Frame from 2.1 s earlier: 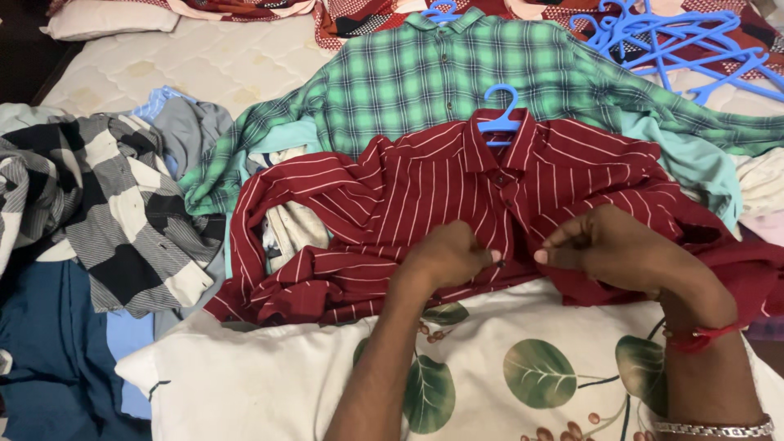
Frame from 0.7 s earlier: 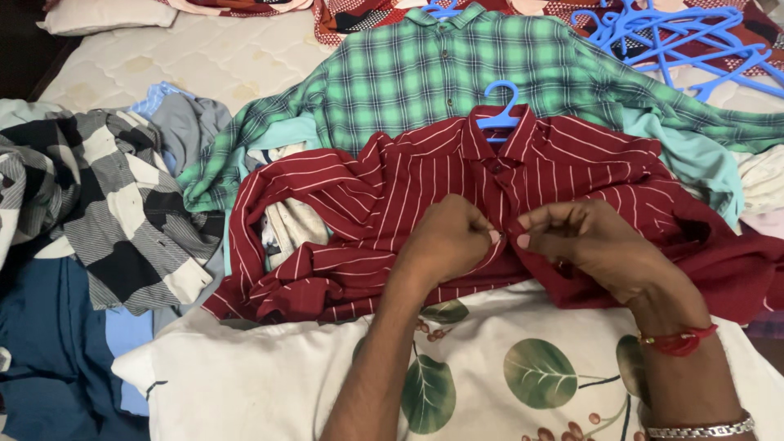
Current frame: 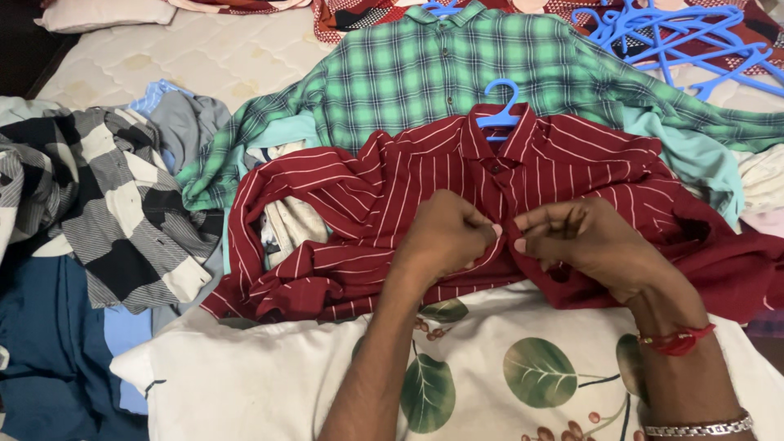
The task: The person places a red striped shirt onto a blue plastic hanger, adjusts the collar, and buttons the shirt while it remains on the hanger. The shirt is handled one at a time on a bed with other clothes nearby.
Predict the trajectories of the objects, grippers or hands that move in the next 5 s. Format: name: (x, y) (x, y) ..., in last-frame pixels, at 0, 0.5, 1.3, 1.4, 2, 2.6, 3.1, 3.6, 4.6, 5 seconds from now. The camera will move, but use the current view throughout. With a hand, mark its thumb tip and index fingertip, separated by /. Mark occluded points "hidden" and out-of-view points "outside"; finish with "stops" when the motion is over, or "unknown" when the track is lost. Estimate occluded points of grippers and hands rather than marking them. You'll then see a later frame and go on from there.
red striped shirt: (496, 208) (496, 209) (492, 208) (492, 204) (492, 208) (494, 207) (492, 208) (490, 208) (462, 199) (465, 201)
blue plastic hanger: (500, 114) (500, 114) (500, 114) (500, 114) (500, 114) (500, 114) (500, 114) (500, 114) (475, 180) (474, 92)
left hand: (498, 230)/(488, 239) (497, 235)/(480, 244) (490, 226)/(499, 237) (498, 217)/(498, 237) (491, 220)/(496, 233) (493, 223)/(495, 234) (497, 233)/(488, 253) (503, 278)/(503, 250) (419, 220)/(388, 197) (385, 244)/(377, 226)
right hand: (524, 252)/(515, 233) (522, 234)/(513, 240) (509, 236)/(510, 227) (509, 238)/(508, 225) (505, 240)/(508, 233) (512, 227)/(510, 231) (519, 201)/(520, 201) (503, 225)/(501, 244) (481, 67)/(496, 31) (558, 170)/(577, 154)

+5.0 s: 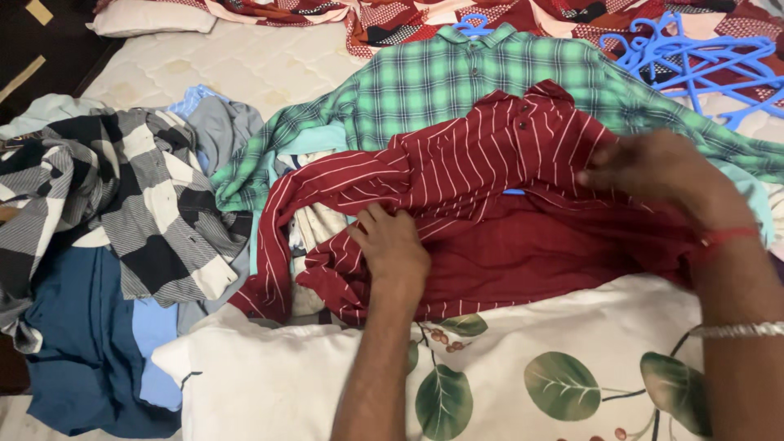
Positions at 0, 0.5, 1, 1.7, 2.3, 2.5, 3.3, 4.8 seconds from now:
red striped shirt: (490, 208) (496, 204) (514, 203) (508, 215) (512, 217) (512, 217) (503, 213) (488, 145)
blue plastic hanger: (513, 191) (513, 191) (513, 191) (513, 191) (513, 191) (513, 191) (513, 112) hidden
left hand: (408, 247)/(400, 230) (373, 185)/(365, 180) (438, 187)/(445, 161) (487, 239)/(475, 224) (491, 252)/(494, 240) (475, 207)/(481, 189) (456, 244)/(471, 176) (478, 250)/(485, 227)
right hand: (587, 181)/(606, 165) (696, 226)/(710, 239) (738, 140)/(728, 174) (666, 281)/(681, 263) (600, 257)/(615, 225) (591, 284)/(597, 248) (507, 154)/(531, 120) outside

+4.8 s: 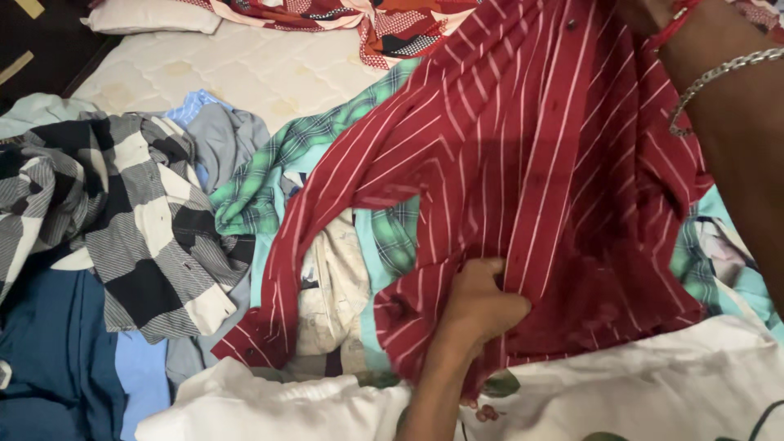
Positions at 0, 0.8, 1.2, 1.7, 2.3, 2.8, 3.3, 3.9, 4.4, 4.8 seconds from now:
red striped shirt: (527, 178) (522, 203) (533, 210) (537, 207) (536, 215) (546, 233) (539, 226) stops
left hand: (517, 303)/(521, 273) (544, 314)/(519, 207) (549, 297)/(480, 200) (528, 269)/(509, 202) (480, 326)/(471, 314) (544, 296)/(502, 316) (577, 434)/(582, 395) (538, 425)/(517, 308) (521, 308)/(552, 266) (541, 407)/(566, 364)
right hand: outside/(584, 5) (565, 203)/(558, 187) (588, 345)/(575, 266) (768, 237)/(760, 222) outside (608, 253)/(577, 255) (562, 278)/(549, 248) (589, 269)/(571, 248) (641, 267)/(655, 189) (706, 252)/(728, 180)

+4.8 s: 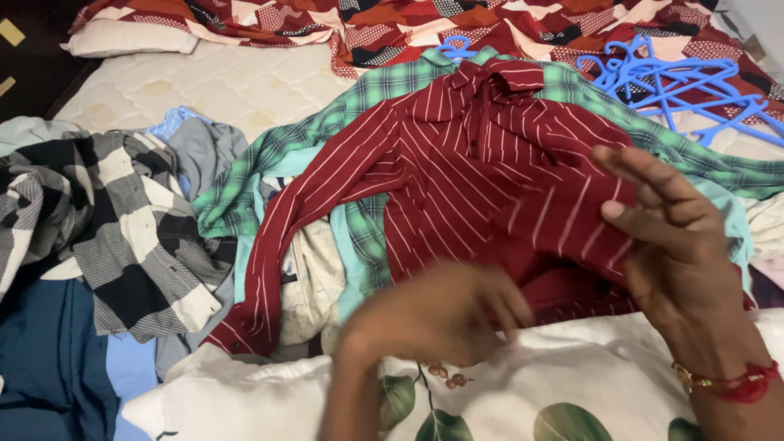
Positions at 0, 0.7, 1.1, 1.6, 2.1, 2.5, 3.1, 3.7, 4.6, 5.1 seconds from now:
red striped shirt: (484, 206) (471, 209) (470, 211) (476, 217) (475, 216) (472, 217) (473, 217) (470, 215) (467, 198) (472, 212)
left hand: (490, 350)/(512, 316) (404, 281)/(385, 288) (512, 336)/(487, 281) (477, 388)/(430, 355) (501, 296)/(476, 261) (509, 290)/(491, 266) (550, 263)/(525, 218) (512, 233)/(515, 212) (493, 214)/(497, 203) (509, 287)/(476, 222)
right hand: (613, 214)/(623, 155) (581, 249)/(572, 217) (545, 279)/(533, 243) (543, 308)/(521, 278) (573, 249)/(579, 246) (585, 263)/(600, 259) (574, 275)/(572, 217) (567, 285)/(573, 225) (703, 300)/(676, 267) (603, 244)/(629, 224)

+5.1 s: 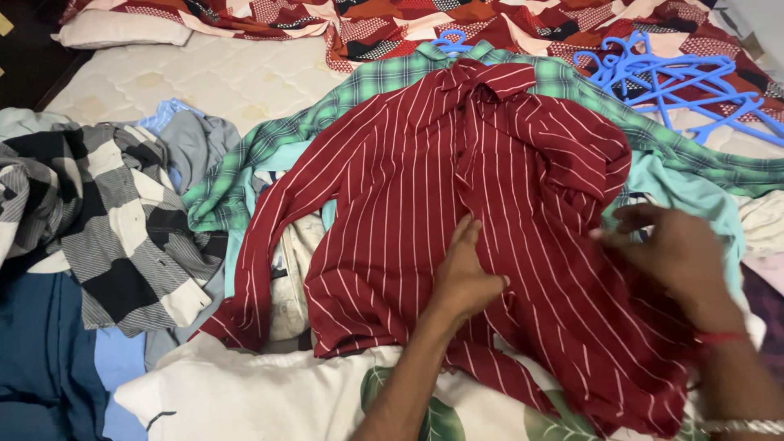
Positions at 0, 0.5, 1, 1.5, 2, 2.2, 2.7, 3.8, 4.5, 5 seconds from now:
red striped shirt: (468, 208) (474, 217) (471, 220) (473, 211) (484, 214) (477, 217) (483, 220) (481, 224) (487, 220) (487, 218)
left hand: (503, 282)/(472, 218) (510, 283)/(482, 227) (533, 300)/(487, 245) (482, 252)/(472, 241) (468, 237)/(461, 193) (455, 230)/(450, 211) (471, 236)/(468, 219) (467, 229)/(463, 226) (482, 226)/(478, 218) (476, 225)/(469, 204)
right hand: (597, 240)/(623, 222) (667, 226)/(677, 235) (603, 205)/(611, 194) (479, 236)/(478, 200) (497, 241)/(493, 221) (499, 220)/(510, 217) (494, 231)/(502, 227) (501, 228)/(508, 234) (515, 235)/(505, 216) (527, 227)/(509, 210)

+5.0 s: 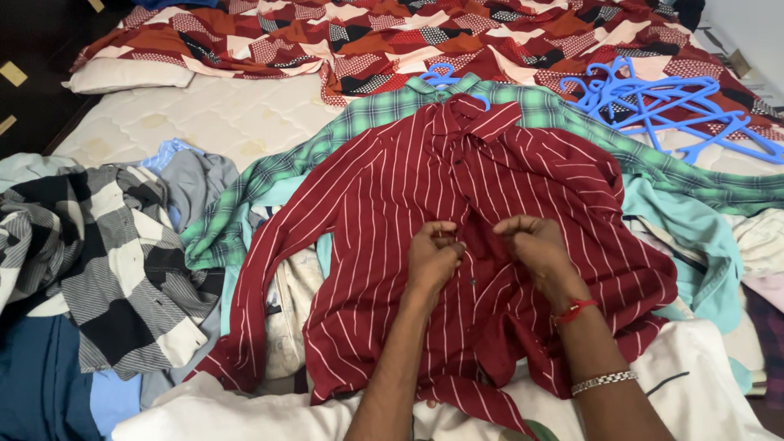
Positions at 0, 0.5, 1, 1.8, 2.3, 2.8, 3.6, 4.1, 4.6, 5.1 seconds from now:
red striped shirt: (472, 239) (471, 237) (472, 236) (468, 232) (467, 233) (467, 231) (466, 230) stops
left hand: (460, 247)/(453, 226) (471, 235)/(464, 233) (452, 244)/(452, 238) (462, 250)/(465, 244) (461, 246)/(453, 235) (459, 245)/(453, 234) (458, 243)/(454, 234) (460, 240)/(457, 236) (461, 240)/(461, 232) (449, 240)/(455, 227)
right hand: (513, 247)/(494, 230) (490, 236)/(491, 219) (486, 232)/(493, 246) (477, 243)/(473, 250) (476, 240)/(473, 246) (476, 239)/(474, 242) (476, 240)/(472, 241) (476, 232)/(475, 246) (473, 237)/(472, 239) (466, 249)/(468, 237)

